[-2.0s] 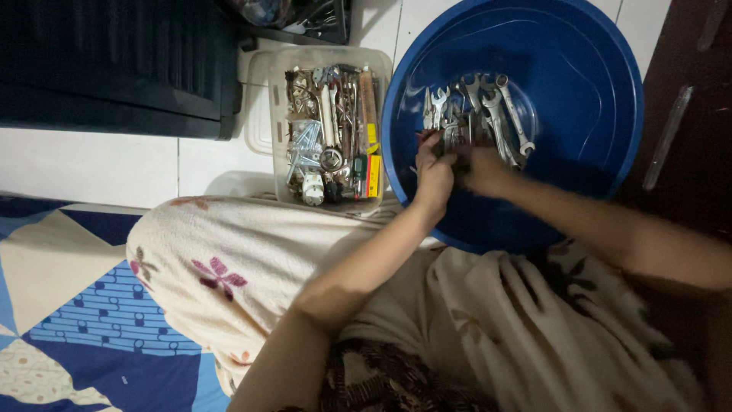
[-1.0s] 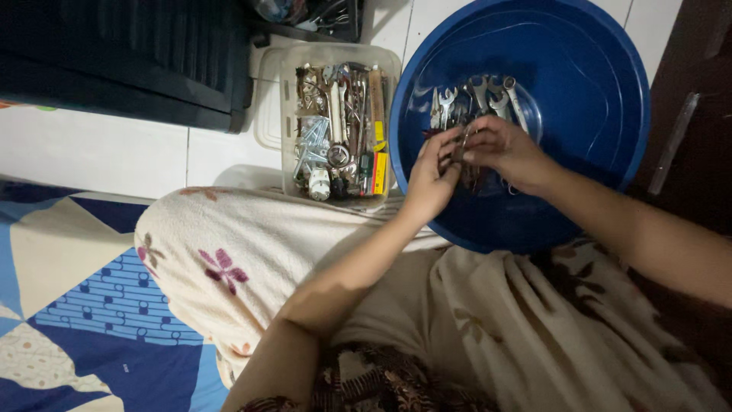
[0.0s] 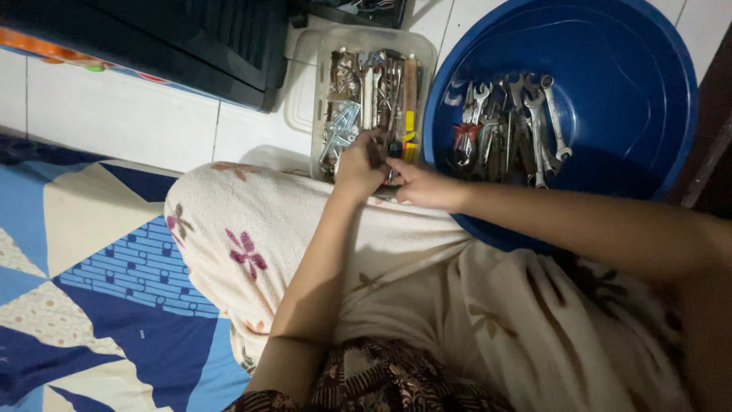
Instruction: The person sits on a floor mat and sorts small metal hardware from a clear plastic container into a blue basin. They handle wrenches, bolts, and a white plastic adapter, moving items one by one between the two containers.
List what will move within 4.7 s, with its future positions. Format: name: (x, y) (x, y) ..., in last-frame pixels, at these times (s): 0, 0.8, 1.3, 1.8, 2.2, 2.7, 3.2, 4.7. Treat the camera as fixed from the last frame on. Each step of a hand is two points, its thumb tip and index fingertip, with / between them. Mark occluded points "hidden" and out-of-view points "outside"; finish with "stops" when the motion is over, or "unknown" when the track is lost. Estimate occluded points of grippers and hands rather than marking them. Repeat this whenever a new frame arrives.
brown-handled screwdriver: hidden (476, 149) (476, 150) (468, 147) (394, 139) (368, 171) (357, 173) (357, 173)
red-handled pliers: (465, 129) (465, 129) (465, 129) (465, 129) (465, 129) (465, 129) (465, 129) (481, 129)
left hand: (384, 166)/(380, 133) (478, 160)/(483, 127) (475, 169)/(473, 124) (473, 165)/(460, 126) (400, 157)/(394, 121) (371, 176)/(358, 155) (468, 143)/(471, 113) (485, 157)/(475, 127)
right hand: (400, 199)/(391, 161) (467, 184)/(460, 168) (480, 153)/(478, 139) (479, 146)/(475, 133) (421, 166)/(400, 131) (402, 211)/(380, 166) (496, 133)/(489, 119) (477, 177)/(485, 149)

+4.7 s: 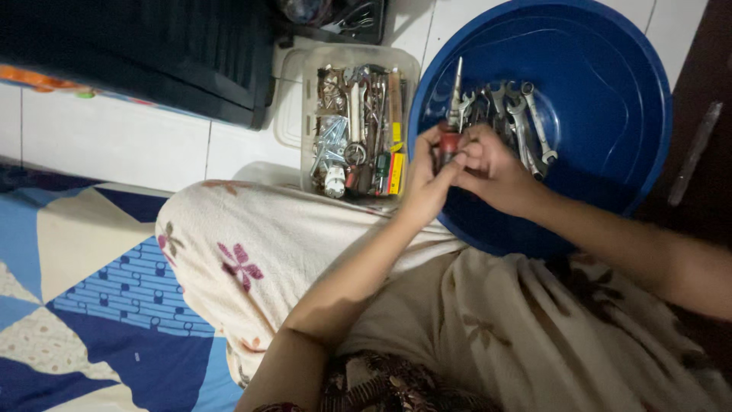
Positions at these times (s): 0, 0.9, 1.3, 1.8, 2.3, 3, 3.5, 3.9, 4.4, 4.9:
red-handled pliers: (451, 130) (324, 137) stops
rusty flat metal tool: hidden hidden hidden hidden hidden (494, 158) (507, 132) (377, 114) (378, 107) (382, 105)
left hand: (459, 158)/(448, 131) (321, 157)/(312, 128) (338, 158)/(310, 128) (413, 143)/(414, 110) (483, 166)/(478, 143) (493, 175)/(492, 142) (494, 160)/(504, 114) (368, 143)/(365, 105) (366, 134)/(369, 107) (373, 136)/(379, 113)
right hand: (453, 178)/(458, 151) (352, 174)/(338, 138) (346, 163)/(327, 138) (462, 114)/(455, 109) (517, 133)/(516, 131) (497, 152)/(495, 153) (514, 127)/(505, 115) (386, 135)/(380, 117) (373, 131)/(391, 101) (376, 133)/(389, 97)

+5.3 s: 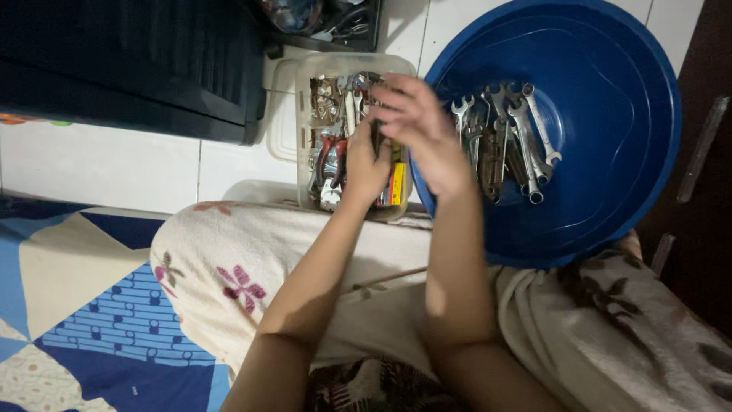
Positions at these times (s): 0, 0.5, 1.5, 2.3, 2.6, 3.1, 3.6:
slim metal screwdriver: hidden hidden (468, 139) (349, 135) (350, 137) (346, 145) hidden
left hand: (386, 141)/(378, 113) (436, 172)/(448, 140) (481, 150)/(468, 117) (345, 143)/(339, 120) (345, 146)/(342, 127) (348, 147)/(346, 130) (361, 135)/(358, 113)
right hand: (392, 132)/(394, 82) (488, 146)/(482, 134) (487, 140)/(475, 129) (362, 152)/(347, 127) (361, 154)/(352, 132) (354, 150)/(347, 129) (377, 142)/(367, 113)

